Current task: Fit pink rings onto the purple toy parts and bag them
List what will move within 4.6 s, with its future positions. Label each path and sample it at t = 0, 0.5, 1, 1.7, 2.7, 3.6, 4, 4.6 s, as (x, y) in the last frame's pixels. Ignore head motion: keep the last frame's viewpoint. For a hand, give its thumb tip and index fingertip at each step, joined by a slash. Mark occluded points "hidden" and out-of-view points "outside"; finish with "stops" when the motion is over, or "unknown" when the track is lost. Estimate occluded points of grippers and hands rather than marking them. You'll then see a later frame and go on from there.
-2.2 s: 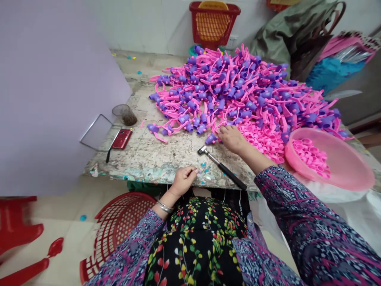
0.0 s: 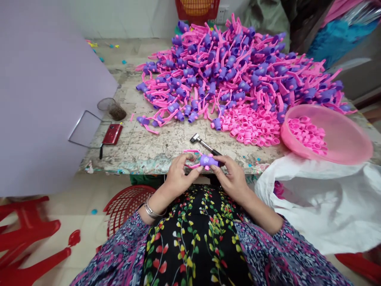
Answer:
purple toy part with pink legs: (207, 161) (200, 173) (201, 171) (197, 169) (193, 169) (197, 171) stops
pink ring: hidden hidden hidden (249, 143) (210, 166) (221, 164) (222, 164) (218, 167)
left hand: (201, 166)/(197, 160) (200, 164)/(203, 173) (200, 159)/(201, 180) (192, 154)/(207, 173) (189, 154)/(196, 177) (191, 157)/(206, 175) stops
right hand: (213, 167)/(211, 160) (205, 181)/(198, 173) (206, 176)/(198, 167) (244, 142)/(247, 140) (211, 171)/(209, 159) (226, 168)/(220, 158) (227, 167)/(221, 159) (222, 165)/(217, 163)

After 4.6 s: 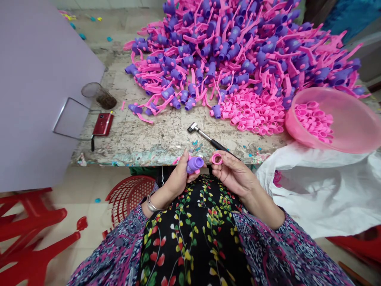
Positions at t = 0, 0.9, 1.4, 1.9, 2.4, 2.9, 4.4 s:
purple toy part with pink legs: (195, 164) (202, 166) (205, 167) (205, 166) (204, 165) (204, 165) (200, 168)
pink ring: (217, 159) (213, 161) (213, 162) (213, 161) (212, 160) (211, 161) (207, 164)
left hand: (188, 149)/(203, 169) (198, 157)/(205, 168) (203, 158)/(204, 174) (203, 157)/(204, 174) (204, 157)/(205, 173) (206, 157)/(205, 172) (202, 155)/(203, 169)
right hand: (221, 157)/(216, 154) (217, 163)/(213, 156) (216, 164)/(213, 157) (216, 162)/(213, 154) (215, 162)/(212, 155) (211, 165)/(211, 157) (205, 168)/(199, 159)

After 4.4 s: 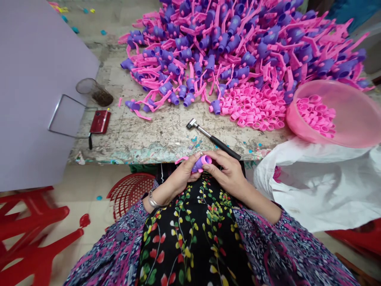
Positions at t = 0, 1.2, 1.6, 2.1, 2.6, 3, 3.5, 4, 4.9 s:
right hand: (204, 165)/(198, 155) (208, 160)/(198, 156) (217, 154)/(202, 155) (209, 164)/(204, 155) (201, 167)/(204, 159) (206, 162)/(205, 163) (206, 156)/(209, 164) (221, 143)/(207, 157) (208, 162)/(203, 158)

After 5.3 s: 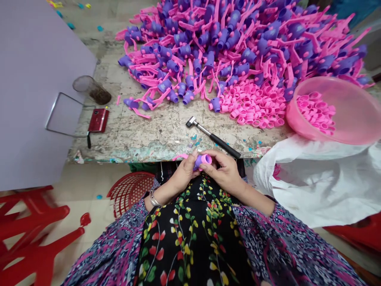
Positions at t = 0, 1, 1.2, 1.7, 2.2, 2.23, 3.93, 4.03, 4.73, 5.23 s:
purple toy part with pink legs: (199, 162) (206, 168) (207, 168) (205, 168) (180, 149) (178, 149) (169, 131) (170, 130) (172, 130) (173, 132)
pink ring: (207, 160) (216, 170) (216, 172) (215, 172) (186, 144) (183, 143) (173, 125) (175, 125) (176, 126) (177, 127)
small hammer with black handle: (213, 137) (213, 137) (213, 137) (213, 137) (214, 138) (214, 137) hidden (219, 139) (205, 148) (217, 132)
left hand: (199, 151)/(200, 164) (213, 163)/(208, 155) (215, 164)/(207, 160) (212, 164)/(206, 167) (170, 135)/(188, 154) (168, 134)/(186, 153) (160, 125)/(170, 136) (159, 124)/(170, 136) (163, 123)/(171, 133) (165, 125)/(173, 137)
right hand: (205, 163)/(200, 156) (215, 142)/(200, 151) (211, 144)/(201, 143) (209, 145)/(201, 142) (221, 147)/(224, 140) (222, 148)/(225, 141) unknown

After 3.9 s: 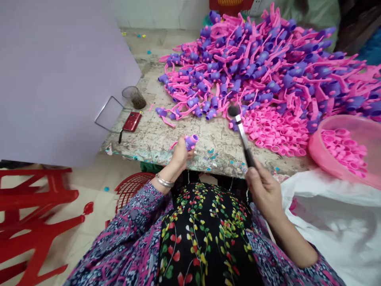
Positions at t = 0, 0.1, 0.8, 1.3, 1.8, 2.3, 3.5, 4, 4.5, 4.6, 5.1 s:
purple toy part with pink legs: (190, 142) (192, 142) (193, 141) (194, 144) (205, 159) (214, 166) hidden hidden hidden hidden hidden
pink ring: (195, 138) (197, 138) (198, 139) (199, 140) (211, 155) (223, 164) hidden hidden hidden hidden hidden
small hammer with black handle: hidden (237, 158) (221, 164) (234, 151) (225, 151) stops
purple toy part with pink legs: (233, 126) (233, 126) (233, 126) (233, 126) (233, 126) (233, 126) (233, 126) (234, 125) (236, 127) (237, 129) (232, 157)
left hand: (183, 136)/(191, 147) (184, 135)/(191, 147) (186, 135)/(192, 144) (188, 137)/(194, 148) (202, 147)/(207, 164) (211, 153)/(213, 172) (224, 170)/(221, 186) (224, 173)/(221, 183) (223, 173)/(220, 182) (223, 173)/(222, 182) (216, 164)/(216, 160)

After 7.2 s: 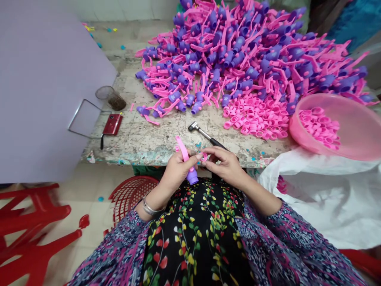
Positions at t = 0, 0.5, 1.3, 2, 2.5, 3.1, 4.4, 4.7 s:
purple toy part with pink legs: (192, 175) (193, 177) (191, 170) (202, 163) (204, 162) (206, 163) (204, 172) (202, 173)
pink ring: (204, 157) (205, 160) (211, 164) (216, 165) (216, 164) (216, 162) hidden hidden
left hand: (203, 155)/(197, 163) (206, 159)/(200, 165) (199, 148)/(201, 157) (201, 158)/(204, 154) (203, 158)/(200, 154) (210, 164)/(206, 158) (204, 158)/(198, 174) (209, 161)/(208, 174)
right hand: (203, 162)/(199, 154) (207, 158)/(204, 156) (215, 162)/(209, 156) (222, 166)/(214, 159) (219, 165)/(216, 159) (215, 164)/(215, 158) (211, 185)/(201, 186) (209, 187)/(199, 183)

